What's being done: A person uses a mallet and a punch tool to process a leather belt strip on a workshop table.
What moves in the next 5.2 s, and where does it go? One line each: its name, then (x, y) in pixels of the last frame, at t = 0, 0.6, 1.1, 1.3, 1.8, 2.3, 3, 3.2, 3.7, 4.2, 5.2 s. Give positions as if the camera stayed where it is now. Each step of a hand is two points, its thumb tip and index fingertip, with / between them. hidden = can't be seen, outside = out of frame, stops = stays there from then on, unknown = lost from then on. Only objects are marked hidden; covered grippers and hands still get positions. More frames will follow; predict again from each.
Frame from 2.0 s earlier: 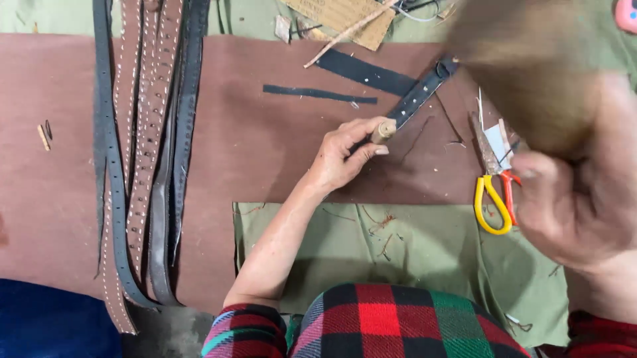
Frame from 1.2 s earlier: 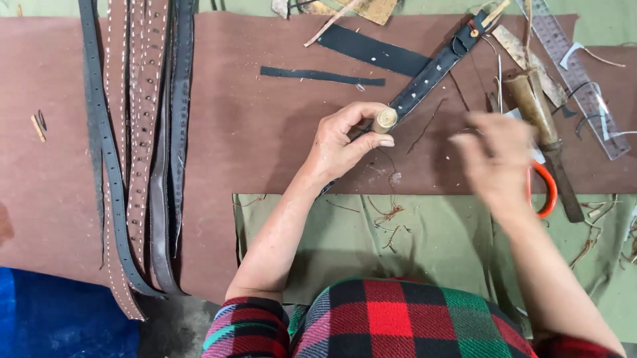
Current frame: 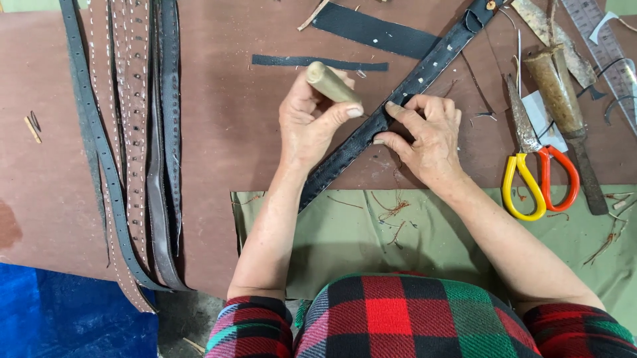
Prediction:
wooden-handled chisel used as a mallet: (564, 112) (564, 112) (564, 112) (564, 112) (571, 107) (417, 124) (572, 93) (558, 102) (551, 110) stops
wooden-handled punch tool: (336, 87) (354, 96) (357, 97) (369, 101) (384, 110) (386, 120) (371, 102) (373, 102) (369, 111) (333, 90) (335, 121)
black leather belt with buckle and white marks: (389, 110) (389, 110) (389, 110) (389, 110) (389, 110) (389, 110) (389, 110) (389, 110) (381, 112) (374, 116) (370, 119)
left hand: (361, 108)/(341, 77) (381, 114)/(359, 85) (383, 114)/(361, 86) (395, 118)/(374, 91) (404, 125)/(383, 106) (400, 129)/(383, 115) (381, 121)/(382, 88) (380, 122)/(384, 91) (392, 125)/(370, 100) (356, 103)/(345, 71) (349, 130)/(339, 100)
right hand: (376, 137)/(389, 106) (378, 136)/(387, 107) (377, 136)/(387, 107) (378, 136)/(389, 107) (554, 119)/(572, 112) (437, 150)/(441, 88) (566, 114)/(596, 82) (532, 121)/(547, 100) (376, 138)/(389, 110) stops

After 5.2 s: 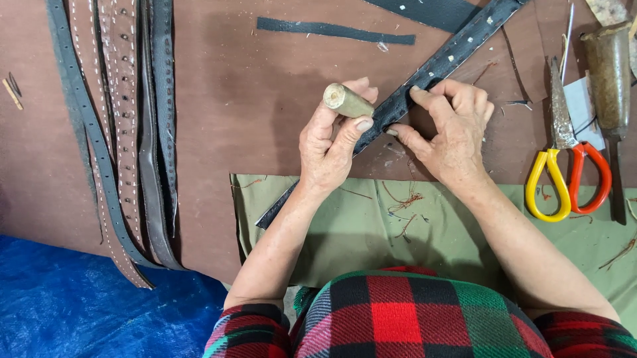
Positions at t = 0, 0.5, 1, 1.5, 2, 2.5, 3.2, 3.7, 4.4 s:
wooden-handled punch tool: (353, 104) (365, 117) (367, 127) (373, 120) (366, 115) (330, 110) (502, 176) (448, 184) (443, 168)
black leather belt with buckle and white marks: (396, 105) (396, 106) (394, 108) (394, 108) (394, 108) (394, 108) (388, 111) (386, 114) (378, 111)
left hand: (368, 116)/(360, 79) (381, 129)/(373, 99) (386, 135)/(377, 105) (390, 134)/(381, 111) (383, 131)/(369, 109) (363, 125)/(348, 93) (380, 135)/(359, 118) stops
right hand: (395, 127)/(412, 90) (396, 127)/(413, 90) (398, 127)/(413, 90) (524, 130)/(534, 112) (613, 138)/(636, 124) (394, 162)/(399, 139) (472, 179)/(485, 148) (423, 181)/(423, 152) (417, 161)/(420, 139)

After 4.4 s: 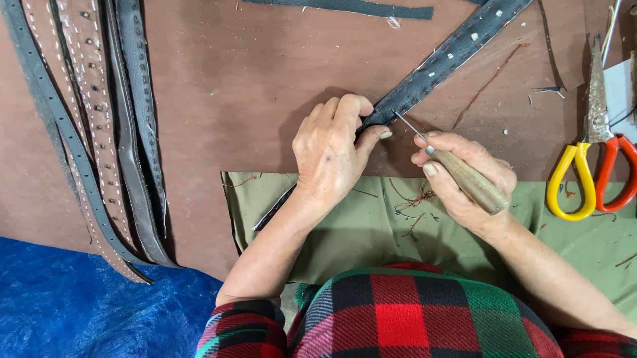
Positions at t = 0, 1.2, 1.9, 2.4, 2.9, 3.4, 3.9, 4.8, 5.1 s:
wooden-handled chisel used as a mallet: outside outside outside outside (481, 310) outside outside stops
wooden-handled punch tool: (458, 172) (428, 130) (410, 122) (411, 128) (417, 149) (414, 130) (400, 126) (359, 93) (363, 94)
black leather belt with buckle and white marks: (385, 110) (529, 132) (451, 191) stops
left hand: (383, 132)/(365, 113) (443, 148)/(450, 105) (427, 143)/(431, 114) (423, 145)/(418, 144) (419, 139)/(423, 129) (405, 147)/(431, 115) (419, 148)/(416, 108) (372, 114)/(361, 54) (373, 115)/(366, 59)
right hand: (427, 163)/(432, 138) (416, 136)/(410, 122) outside (551, 238)/(566, 188) (473, 191)/(507, 146) (618, 128)/outside (403, 146)/(400, 137) (403, 142)/(398, 122) (403, 141)/(397, 122)

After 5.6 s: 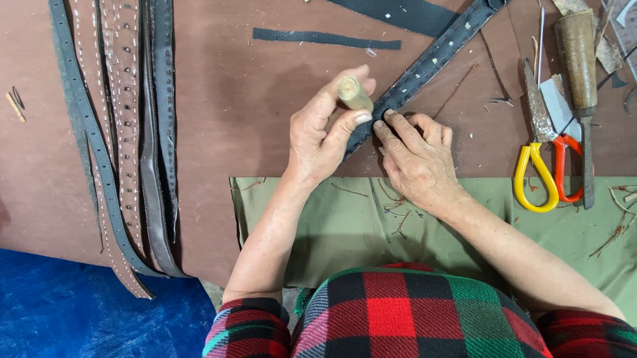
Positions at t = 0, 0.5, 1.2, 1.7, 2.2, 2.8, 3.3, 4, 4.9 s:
wooden-handled chisel used as a mallet: (582, 89) (582, 89) (390, 146) (519, 100) (562, 103) (576, 106) stops
wooden-handled punch tool: (356, 96) (375, 104) (384, 98) (384, 110) (378, 109) (373, 113) (349, 100) (348, 92) (363, 101)
left hand: (366, 110)/(361, 71) (380, 115)/(387, 89) (357, 132)/(379, 123) (383, 128)/(388, 113) (381, 124)/(385, 99) (388, 130)/(379, 98) (378, 111)/(347, 95) (363, 107)/(350, 71) (375, 114)/(372, 80)
right hand: (387, 140)/(378, 121) (548, 106)/(567, 76) (419, 172)/(404, 123) (471, 167)/(469, 99) (553, 128)/(584, 91) (379, 129)/(385, 106) stops

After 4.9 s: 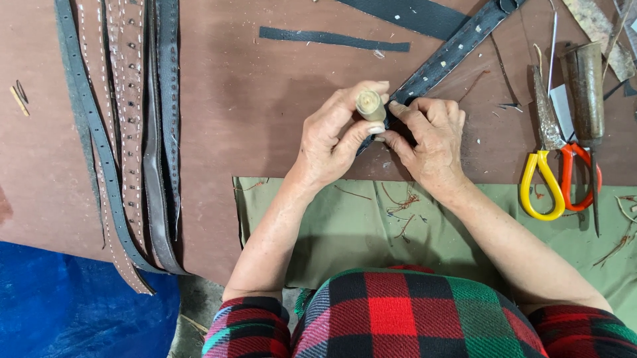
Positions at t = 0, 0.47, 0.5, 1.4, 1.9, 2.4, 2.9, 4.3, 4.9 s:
wooden-handled chisel used as a mallet: (590, 116) (590, 116) (590, 116) (590, 116) (592, 107) (436, 101) (446, 108) (572, 131) (572, 131)
wooden-handled punch tool: (371, 106) (358, 97) (358, 97) (384, 113) (387, 115) (388, 127) (390, 126) (366, 114) (358, 110)
left hand: (383, 119)/(381, 85) (370, 114)/(366, 73) (370, 114)/(367, 73) (391, 130)/(392, 102) (385, 128)/(399, 106) (388, 138)/(397, 119) (385, 139)/(391, 129) (393, 129)/(368, 104) (377, 131)/(365, 98)
right hand: (382, 132)/(391, 107) (380, 133)/(390, 106) (380, 133)/(390, 106) (383, 131)/(394, 113) (572, 127)/(615, 95) (515, 174)/(481, 132) (480, 191)/(478, 109) (380, 136)/(387, 113) (377, 135)/(387, 111)

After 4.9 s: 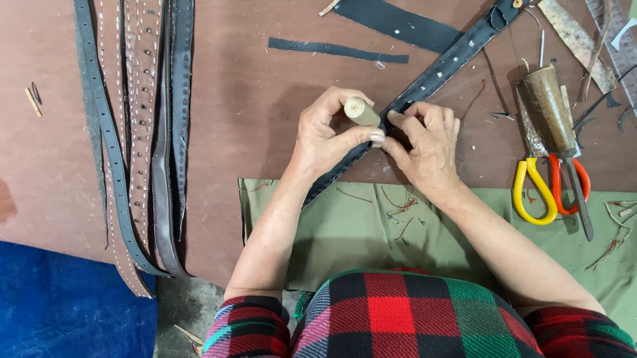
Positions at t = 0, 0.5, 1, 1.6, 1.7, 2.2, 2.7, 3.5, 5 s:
wooden-handled chisel used as a mallet: (558, 132) (558, 132) (558, 132) (558, 132) (558, 132) (558, 132) (558, 132) (402, 105) (547, 124)
wooden-handled punch tool: (363, 113) (362, 104) (357, 102) (364, 105) (364, 105) (370, 111) (379, 110) (390, 127) (348, 100)
left hand: (381, 133)/(370, 102) (377, 119)/(373, 97) (377, 119)/(366, 93) (381, 122)/(369, 98) (382, 122)/(370, 99) (391, 128)/(380, 99) (398, 129)/(380, 106) (397, 139)/(386, 123) (368, 121)/(362, 91)
right hand: (379, 139)/(389, 117) (376, 140)/(388, 116) (377, 140)/(388, 115) (378, 140)/(389, 115) (378, 140)/(389, 115) (379, 138)/(390, 118) (478, 124)/(497, 103) (427, 148)/(423, 85) (382, 135)/(386, 118)

